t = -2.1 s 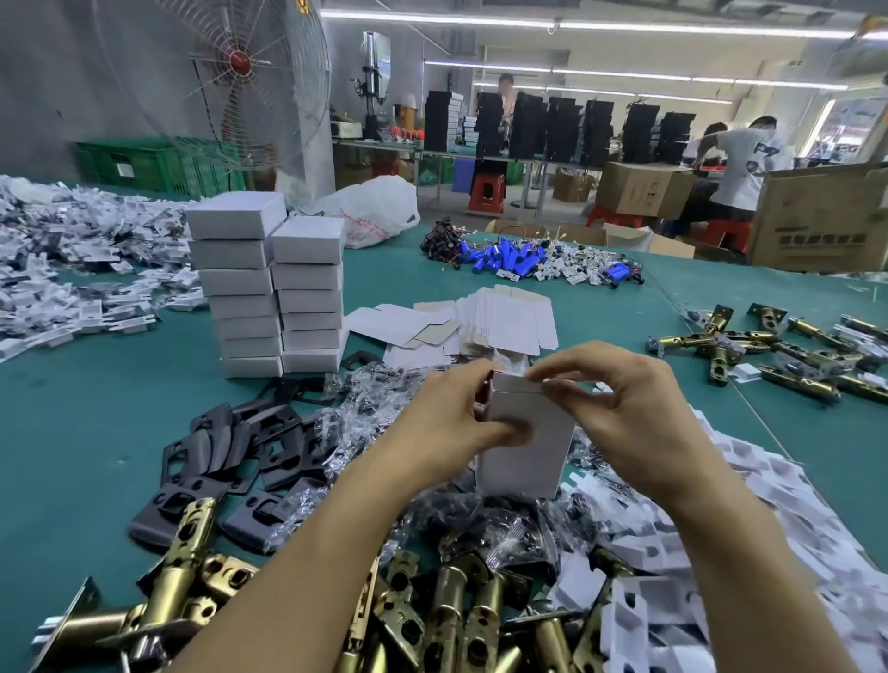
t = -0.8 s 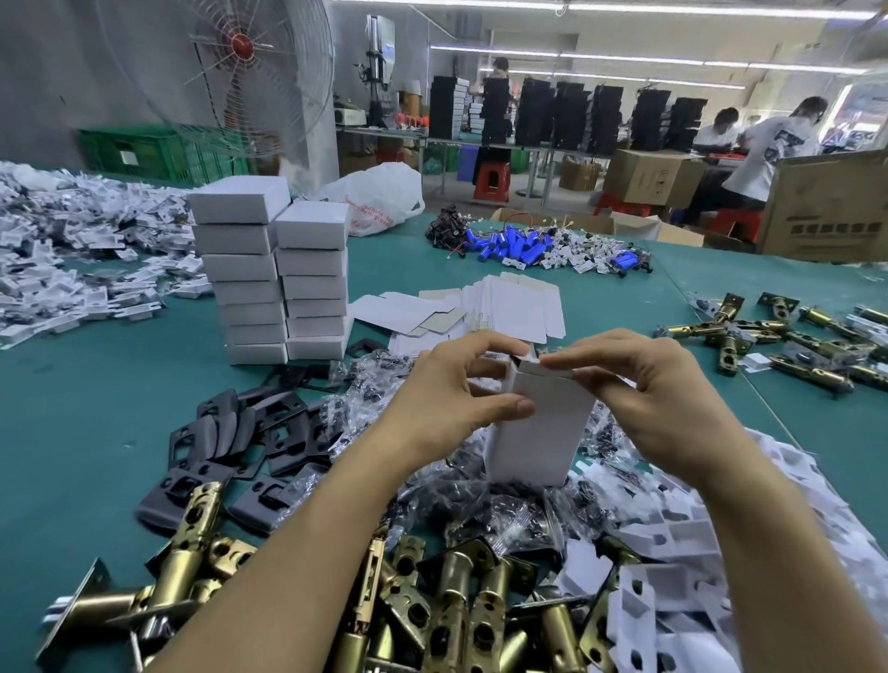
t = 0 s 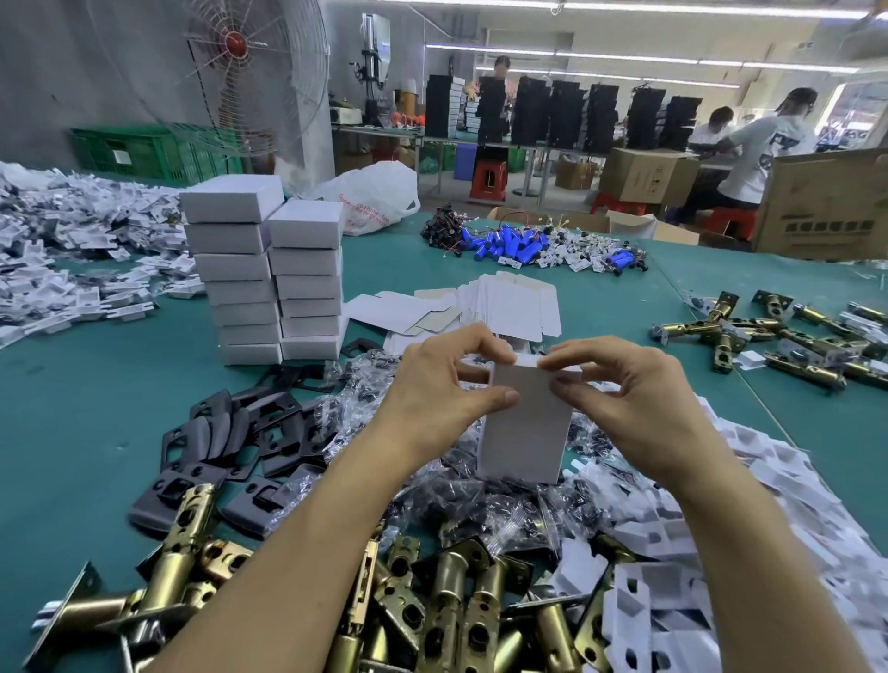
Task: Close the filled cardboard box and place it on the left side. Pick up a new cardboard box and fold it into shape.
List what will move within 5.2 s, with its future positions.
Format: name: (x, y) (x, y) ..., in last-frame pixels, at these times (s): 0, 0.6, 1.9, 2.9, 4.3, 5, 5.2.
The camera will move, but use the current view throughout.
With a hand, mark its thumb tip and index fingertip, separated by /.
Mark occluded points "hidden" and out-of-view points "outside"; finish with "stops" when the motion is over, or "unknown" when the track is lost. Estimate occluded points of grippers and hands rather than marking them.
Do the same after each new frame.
white cardboard box: (526, 419) (527, 416) (498, 296) (301, 191) stops
white cardboard box: (513, 308) (513, 308) (513, 308) (513, 308) (545, 292) (537, 345) (561, 352)
left hand: (520, 396)/(514, 364) (524, 376)/(515, 325) (450, 279)/(441, 287) (331, 212)/(277, 229) (500, 273)/(501, 294) (529, 306)/(518, 338) (540, 324)/(527, 348)
right hand: (551, 383)/(541, 365) (551, 382)/(538, 362) (567, 318)/(562, 307) (526, 353)/(515, 341) (507, 423)/(508, 420) (556, 320)/(598, 279) (571, 368)/(595, 307)

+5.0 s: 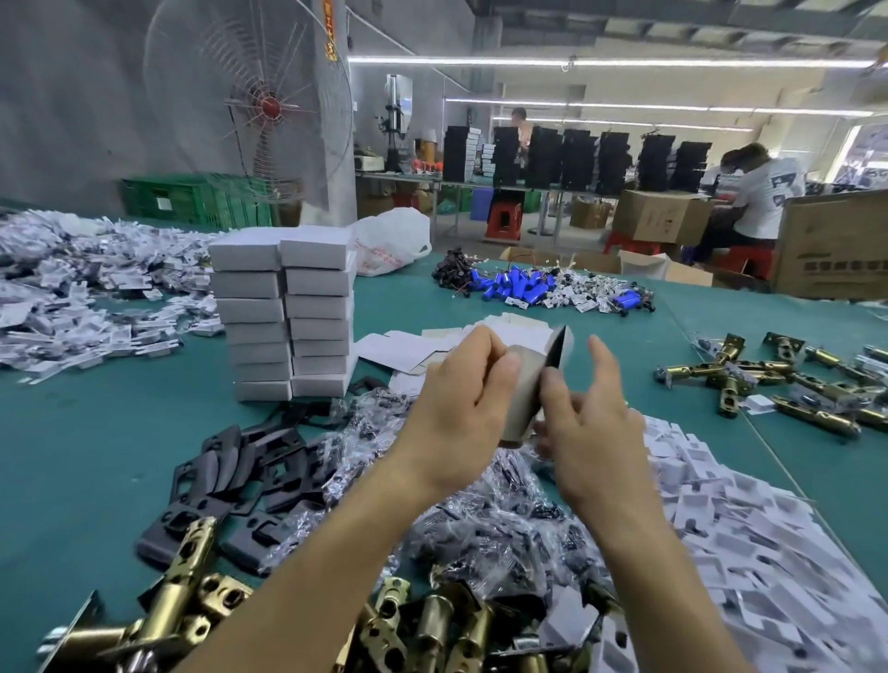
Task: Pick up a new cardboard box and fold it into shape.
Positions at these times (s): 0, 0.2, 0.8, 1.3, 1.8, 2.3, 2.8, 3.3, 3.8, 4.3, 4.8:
white cardboard box: (524, 389) (548, 395) (475, 397) (456, 395) (470, 394) (482, 400) (465, 390) (475, 386) (464, 386) (452, 381) (445, 384)
left hand: (515, 352)/(503, 383) (526, 369)/(513, 392) (492, 336)/(450, 348) (499, 349)/(433, 312) (532, 396)/(486, 345) (548, 428)/(504, 358) (522, 408)/(489, 331) (511, 421)/(477, 313) (512, 408)/(471, 324) (524, 393)/(467, 311) (501, 379)/(473, 344)
right hand: (541, 365)/(584, 326) (562, 411)/(585, 352) (493, 430)/(475, 341) (527, 419)/(479, 351) (487, 391)/(481, 367) (500, 394)/(494, 399) (506, 353)/(510, 356) (500, 367)/(515, 376) (493, 369)/(481, 352) (479, 396)/(485, 358) (458, 388)/(461, 342)

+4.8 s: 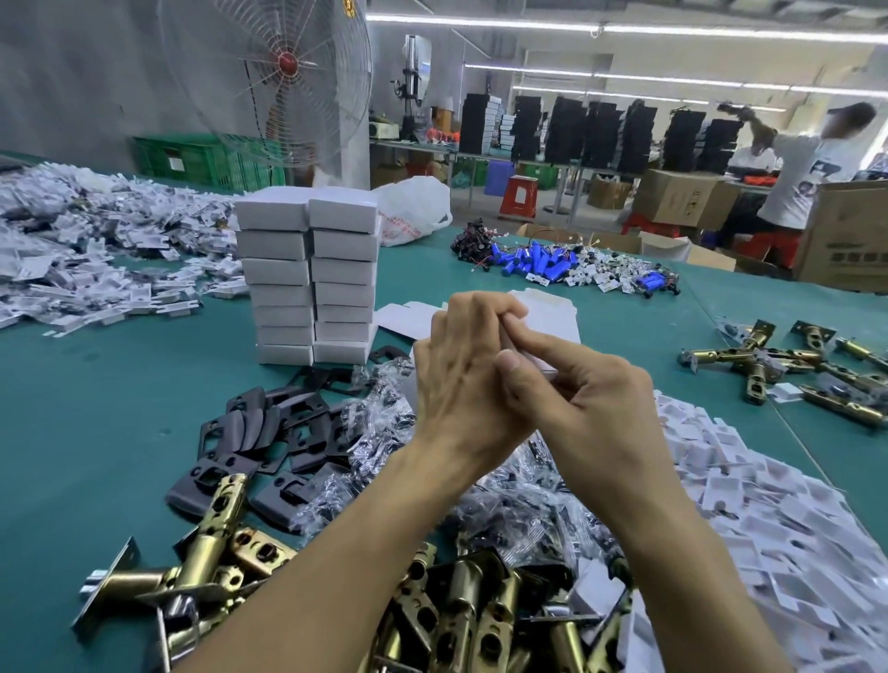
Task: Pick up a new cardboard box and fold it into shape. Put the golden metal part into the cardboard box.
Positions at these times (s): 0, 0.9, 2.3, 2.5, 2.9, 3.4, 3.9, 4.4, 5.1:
white cardboard box: (511, 347) (473, 314) (394, 254) (387, 241) (422, 244) (522, 353) (529, 346) (505, 320) (448, 278)
golden metal latch: hidden hidden (360, 649) (382, 598) (561, 377) (621, 305) (595, 318) hidden hidden
left hand: (540, 351)/(514, 314) (511, 292)/(515, 295) (462, 260)/(379, 243) (444, 235)/(377, 225) (491, 282)/(414, 239) (541, 430)/(521, 326) (548, 417)/(523, 325) (547, 398)/(505, 318) (517, 344)/(476, 307)
right hand: (499, 357)/(503, 310) (496, 403)/(496, 307) (357, 550)/(370, 531) (382, 502)/(399, 495) (588, 341)/(603, 338) (710, 259)/(737, 260) (599, 294)/(620, 301) (615, 294)/(597, 333) (595, 506)/(605, 498)

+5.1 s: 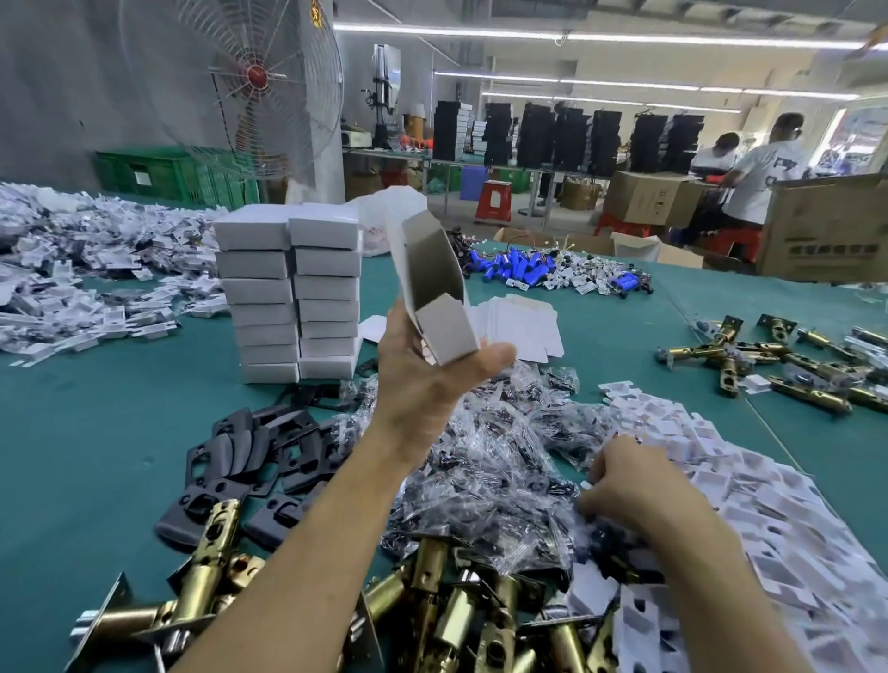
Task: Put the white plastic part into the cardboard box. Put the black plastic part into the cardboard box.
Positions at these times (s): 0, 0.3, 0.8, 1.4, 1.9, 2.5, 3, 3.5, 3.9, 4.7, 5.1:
white cardboard box: (434, 294) (423, 292) (503, 323) (535, 342) (544, 352) (545, 370) (535, 384) (532, 411) stops
white plastic part: hidden (593, 465) (632, 278) (609, 291) hidden hidden hidden hidden hidden hidden hidden
black plastic plate: hidden hidden hidden hidden hidden hidden hidden hidden hidden (451, 340) (424, 408)
left hand: (505, 357)/(462, 320) (488, 343)/(475, 312) (523, 370)/(514, 338) (552, 411)/(557, 365) (548, 417)/(547, 372) (548, 405)/(536, 366) (509, 445)/(508, 379) (343, 402)/(357, 382) (337, 478)/(349, 407) (435, 318)/(438, 320) (436, 377)/(417, 355)
right hand: (586, 506)/(595, 498) (587, 475)/(585, 455) (635, 288)/(663, 221) (596, 327)/(617, 248) (617, 353)/(589, 351) (548, 373)/(556, 358) (505, 428)/(514, 412) (517, 438)/(526, 411) (517, 438)/(528, 418) (518, 455)/(527, 411) (525, 438)/(536, 401)

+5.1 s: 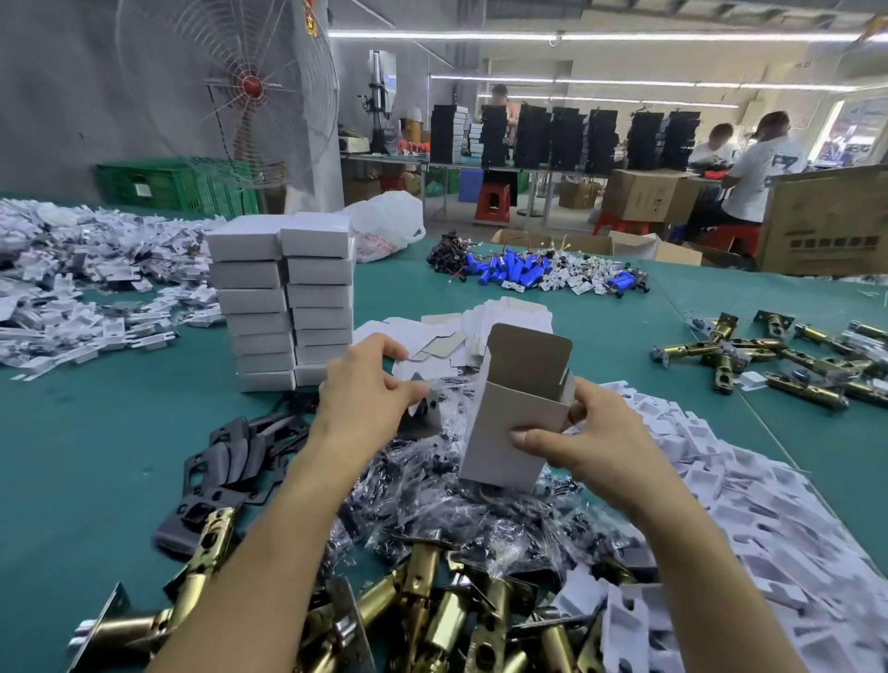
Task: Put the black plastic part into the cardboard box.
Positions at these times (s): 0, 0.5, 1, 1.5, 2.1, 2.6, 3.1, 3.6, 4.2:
white cardboard box: (516, 416) (517, 414) (516, 416) (509, 410) (506, 419) (513, 422) (515, 432) (515, 436) (509, 429)
black plastic plate: (416, 413) (419, 428) (402, 380) (498, 407) (521, 414) (579, 357) (521, 389) hidden hidden
left hand: (428, 382)/(409, 361) (429, 407)/(405, 411) (401, 365)/(396, 382) (499, 392)/(514, 393) (504, 392)/(513, 399) (495, 435)/(475, 417) (499, 445)/(494, 359) (499, 460)/(503, 407) (491, 449)/(487, 402)
right hand: (516, 441)/(526, 404) (514, 435)/(531, 400) (513, 435)/(531, 401) (512, 419)/(554, 360) (543, 389)/(531, 369) (596, 334)/(600, 318) (530, 389)/(523, 374) (511, 388)/(493, 365) (547, 361)/(530, 351)

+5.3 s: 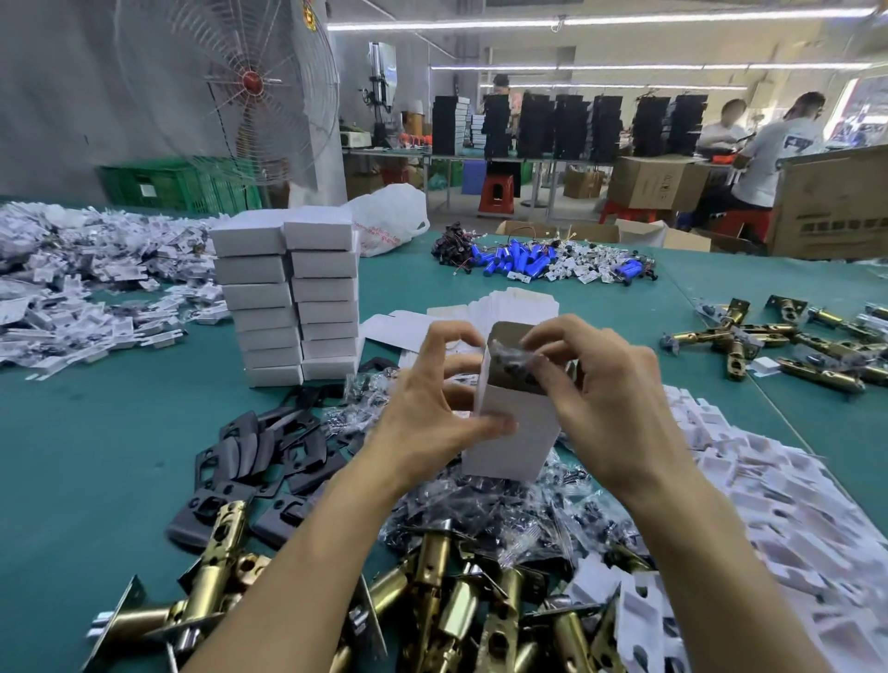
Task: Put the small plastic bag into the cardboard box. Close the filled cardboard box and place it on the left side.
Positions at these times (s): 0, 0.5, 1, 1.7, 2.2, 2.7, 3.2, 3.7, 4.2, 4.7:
small clear plastic bag: (515, 361) (516, 379) (518, 369) hidden hidden hidden hidden hidden hidden hidden
left hand: (511, 423)/(480, 347) (512, 417)/(493, 355) (511, 419)/(493, 355) (509, 419)/(492, 353) (505, 421)/(503, 372) (498, 412)/(486, 375) (502, 395)/(496, 373) (501, 398)/(489, 373) (499, 402)/(473, 350) (486, 376)/(488, 363)
right hand: (528, 359)/(520, 345) (558, 385)/(524, 392) (538, 359)/(518, 354) (517, 398)/(501, 381) (546, 393)/(553, 358) (533, 385)/(535, 345) (519, 392)/(531, 358) (540, 367)/(517, 367) (525, 380)/(523, 374) (528, 390)/(519, 373)

